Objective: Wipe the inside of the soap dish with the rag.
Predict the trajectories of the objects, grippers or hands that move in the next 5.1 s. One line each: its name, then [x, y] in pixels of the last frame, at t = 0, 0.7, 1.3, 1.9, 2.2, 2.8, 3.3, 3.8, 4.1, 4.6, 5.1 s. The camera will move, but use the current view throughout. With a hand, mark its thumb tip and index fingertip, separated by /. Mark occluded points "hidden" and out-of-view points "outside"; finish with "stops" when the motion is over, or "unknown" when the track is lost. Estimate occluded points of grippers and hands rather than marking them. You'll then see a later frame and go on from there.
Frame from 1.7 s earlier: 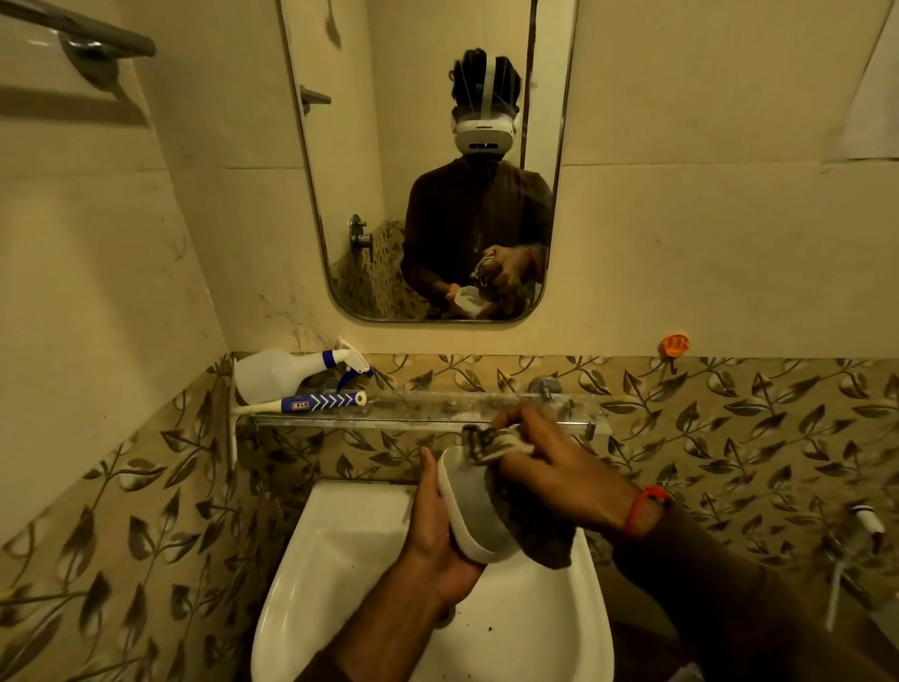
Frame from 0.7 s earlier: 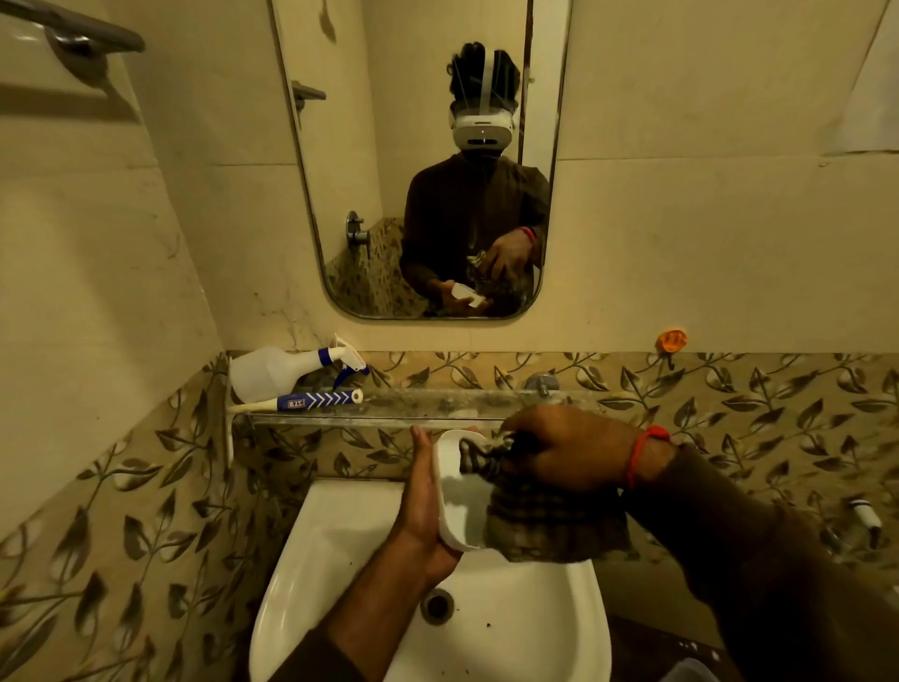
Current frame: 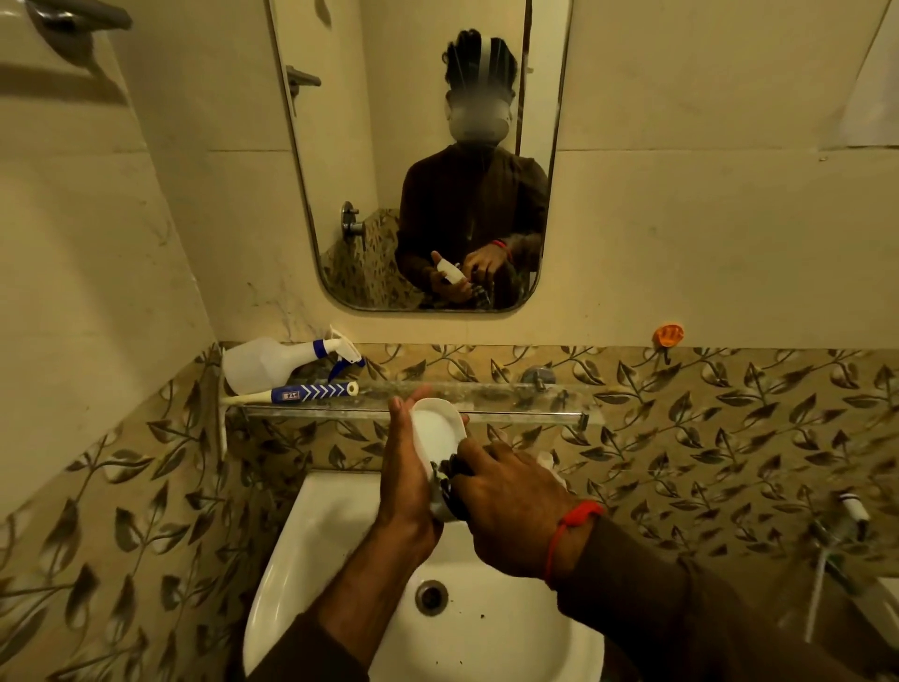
white soap dish: [440, 450] [423, 439] [439, 435] [444, 443] [468, 470] [457, 447] [452, 448] [474, 485] [462, 483] [466, 463] [472, 469]
checkered rag: [452, 488] [496, 466] [447, 474] [515, 489] [466, 419] [451, 504] [442, 506] [458, 426] [453, 438] [498, 538] [479, 480]
left hand: [402, 394]/[440, 387] [366, 378]/[433, 381] [399, 390]/[464, 404] [392, 376]/[441, 368] [412, 391]/[472, 392] [409, 387]/[465, 385] [407, 399]/[470, 402] [422, 405]/[488, 414] [421, 396]/[478, 401] [438, 400]/[493, 399] [432, 390]/[479, 385]
right hand: [462, 513]/[443, 472] [500, 406]/[483, 419] [461, 514]/[432, 436] [517, 452]/[509, 461] [474, 427]/[470, 395] [474, 502]/[434, 471] [464, 503]/[428, 476] [460, 429]/[474, 389] [470, 447]/[459, 415] [494, 524]/[454, 476] [489, 482]/[465, 435]

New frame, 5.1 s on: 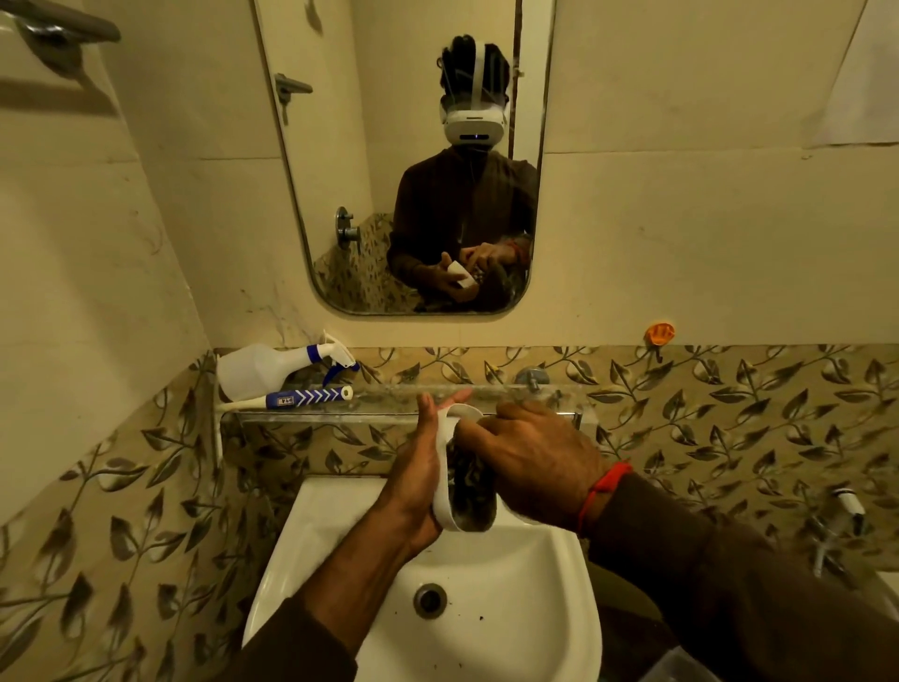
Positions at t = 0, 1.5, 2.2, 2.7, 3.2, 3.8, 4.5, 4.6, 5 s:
white soap dish: [464, 470] [474, 438] [440, 444] [450, 457] [458, 456] [443, 443] [432, 487] [428, 496] [464, 485]
checkered rag: [471, 481] [496, 467] [518, 461] [503, 464] [493, 475] [510, 465] [486, 537] [504, 484] [479, 427]
left hand: [422, 392]/[470, 386] [429, 428]/[452, 435] [387, 395]/[434, 416] [419, 386]/[449, 433] [431, 383]/[457, 430] [393, 402]/[453, 422] [442, 424]/[496, 446] [433, 432]/[483, 432] [412, 412]/[492, 429]
right hand: [480, 483]/[456, 436] [497, 470]/[489, 453] [508, 472]/[498, 420] [501, 468]/[499, 418] [493, 477]/[491, 436] [511, 472]/[508, 428] [491, 511]/[461, 494] [509, 477]/[496, 444] [482, 438]/[494, 386]

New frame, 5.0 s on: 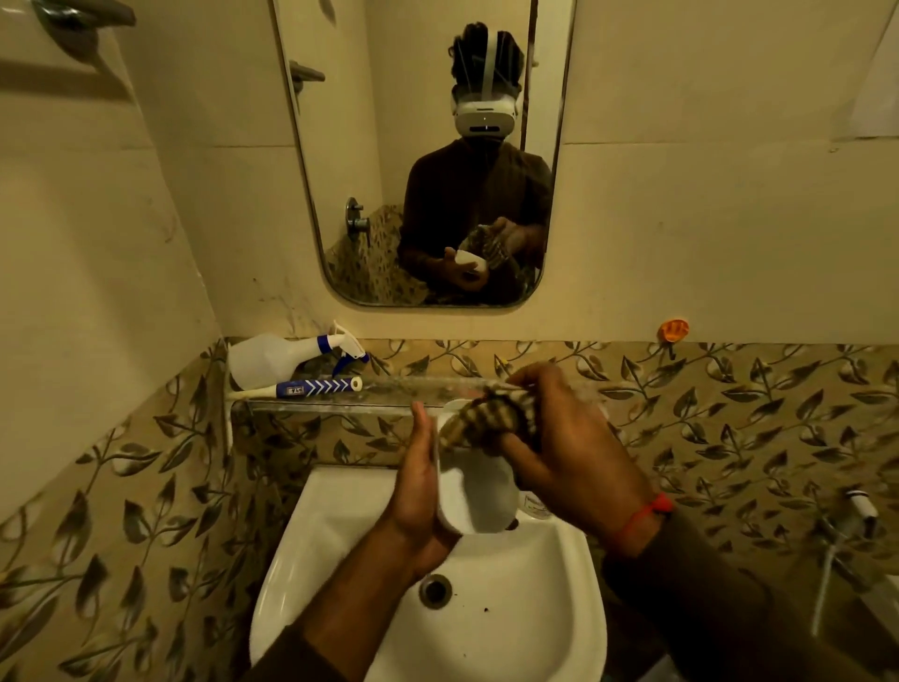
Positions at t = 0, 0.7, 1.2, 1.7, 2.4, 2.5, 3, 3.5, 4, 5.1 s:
white soap dish: [475, 478] [468, 445] [486, 475] [466, 456] [465, 455] [457, 442] [470, 479] [456, 460] [476, 489] [440, 446]
checkered rag: [492, 420] [486, 495] [488, 442] [531, 566] [466, 452] [455, 481] [481, 403] [451, 476] [469, 427] [523, 471]
left hand: [424, 404]/[504, 422] [430, 387]/[495, 404] [466, 393]/[491, 397] [426, 390]/[472, 391] [423, 398]/[481, 406] [414, 396]/[470, 401] [423, 413]/[497, 425] [413, 405]/[481, 412] [428, 408]/[500, 422] [410, 405]/[469, 414]
right hand: [494, 431]/[508, 379] [504, 487]/[465, 436] [496, 480]/[491, 426] [522, 536]/[489, 510] [464, 471]/[453, 442] [454, 495]/[438, 476] [491, 430]/[480, 390] [459, 483]/[434, 466] [489, 464]/[462, 428] [540, 437]/[517, 418]

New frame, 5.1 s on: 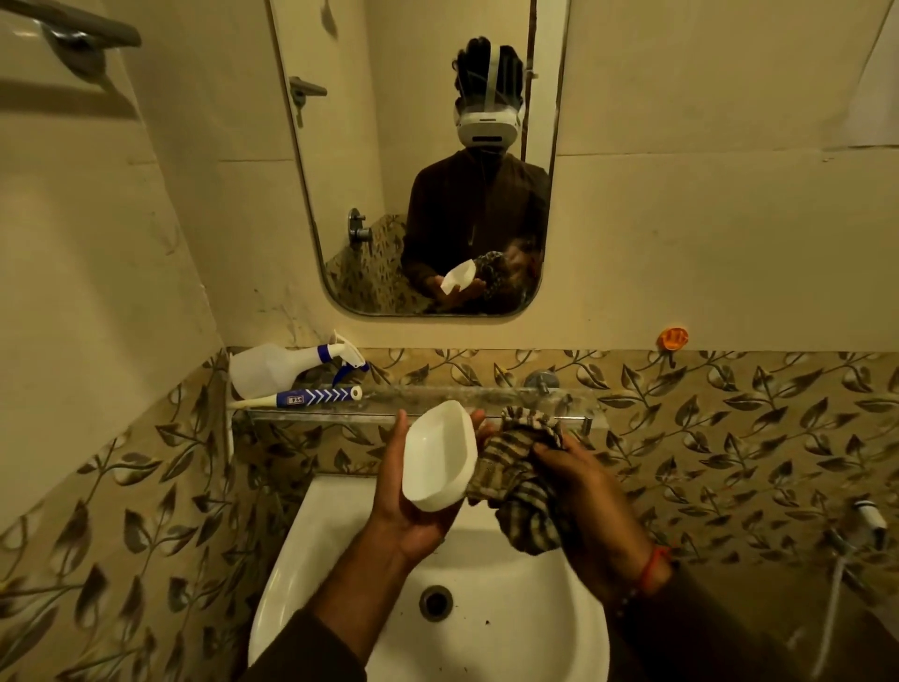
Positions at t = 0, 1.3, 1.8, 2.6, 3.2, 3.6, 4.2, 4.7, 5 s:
white soap dish: [438, 456] [449, 445] [476, 520] [483, 471] [478, 487] [464, 488] [460, 477] [482, 487] [443, 449]
checkered rag: [520, 481] [472, 478] [463, 439] [518, 440] [515, 459] [516, 480] [536, 463] [530, 435] [506, 470]
left hand: [408, 414]/[468, 423] [418, 413]/[478, 423] [463, 467]/[497, 462] [492, 467]/[485, 416] [448, 445]/[484, 431] [412, 424]/[432, 432] [390, 417]/[422, 443] [436, 419]/[470, 434] [372, 394]/[447, 401]
right hand: [537, 447]/[513, 428] [455, 509]/[456, 462] [462, 458]/[449, 428] [518, 421]/[503, 399] [510, 430]/[497, 409] [502, 433]/[494, 428] [537, 436]/[522, 421] [529, 402]/[517, 398] [506, 444]/[493, 424]

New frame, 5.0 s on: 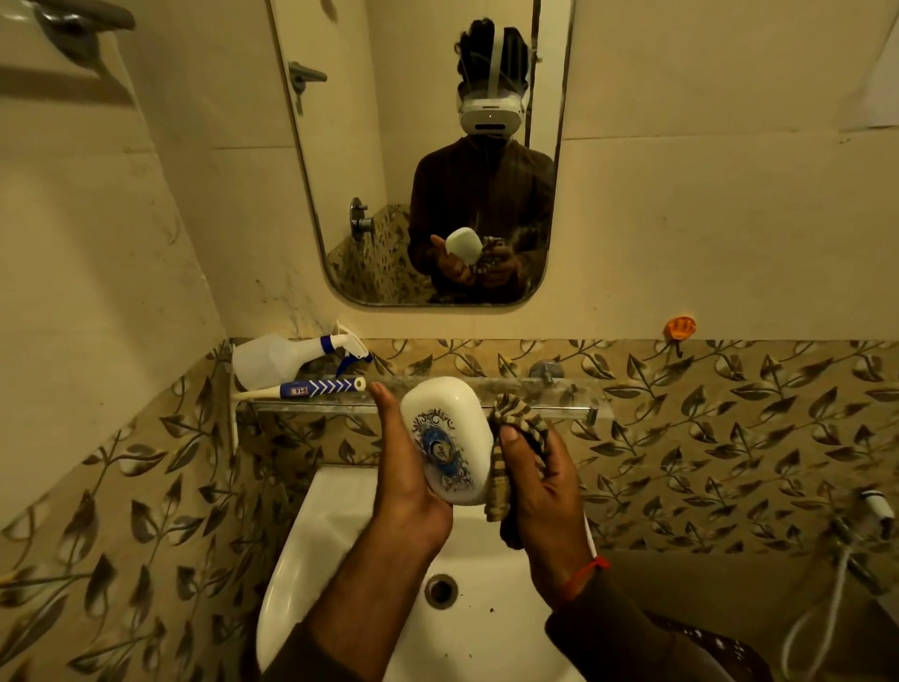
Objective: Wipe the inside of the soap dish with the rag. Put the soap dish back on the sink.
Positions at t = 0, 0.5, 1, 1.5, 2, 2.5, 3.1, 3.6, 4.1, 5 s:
white soap dish: [447, 440] [463, 453] [481, 467] [443, 437] [435, 423] [465, 470] [455, 431] [440, 417] [467, 412] [428, 368]
checkered rag: [511, 461] [473, 433] [521, 439] [498, 461] [446, 465] [467, 432] [462, 477] [512, 563] [524, 474] [472, 410]
left hand: [375, 386]/[450, 392] [440, 423]/[496, 430] [425, 407]/[447, 410] [395, 397]/[438, 416] [397, 397]/[477, 414] [436, 408]/[495, 414] [403, 395]/[452, 374] [374, 390]/[435, 380] [412, 417]/[430, 389] [420, 391]/[398, 342]
right hand: [511, 435]/[497, 415] [463, 466]/[462, 410] [523, 398]/[501, 401] [479, 445]/[479, 422] [447, 463]/[444, 420] [459, 426]/[466, 398] [459, 474]/[450, 456] [471, 492]/[480, 524] [516, 399]/[507, 412] [464, 357]/[467, 365]

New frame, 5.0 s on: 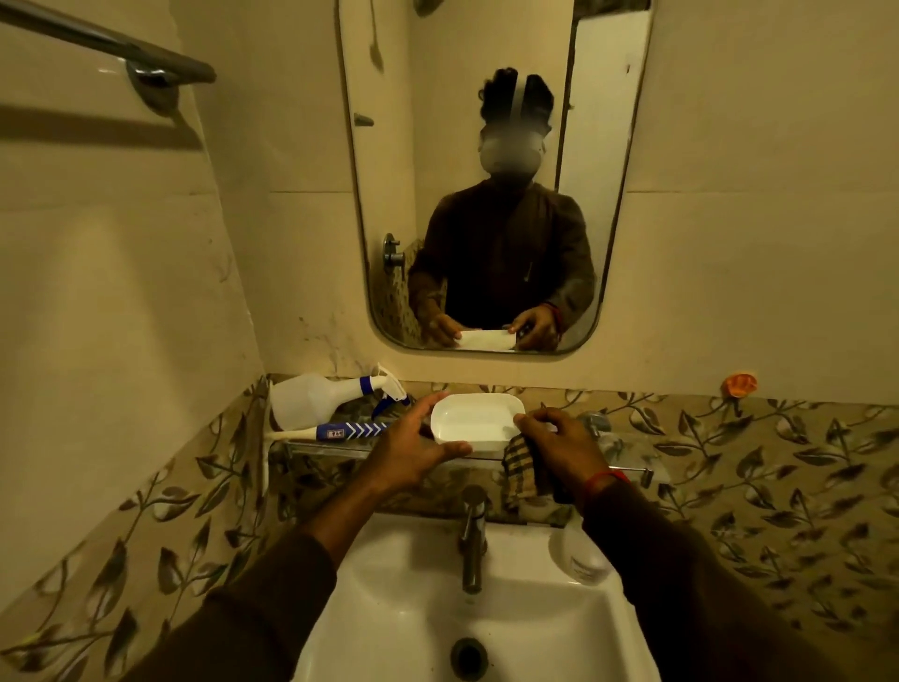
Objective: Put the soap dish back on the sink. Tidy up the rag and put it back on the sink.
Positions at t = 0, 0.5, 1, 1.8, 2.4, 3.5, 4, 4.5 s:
white soap dish: [478, 420] [467, 418] [459, 424] stops
checkered rag: [525, 470] [514, 465] [516, 465] [523, 499] [537, 542] [527, 516] [512, 515] [525, 489]
left hand: [467, 445]/[444, 389] [459, 433]/[443, 383] [450, 437]/[438, 394] [498, 437]/[494, 436] [504, 437]/[513, 448] [513, 419]/[534, 419] [532, 406]/[533, 409] [486, 450]/[495, 450]
right hand: [517, 411]/[520, 420] [504, 414]/[506, 419] [506, 412]/[506, 425] [545, 454]/[549, 468] [571, 416]/[565, 440] [580, 514]/[553, 460] [573, 501]/[558, 491] [581, 448]/[562, 452]

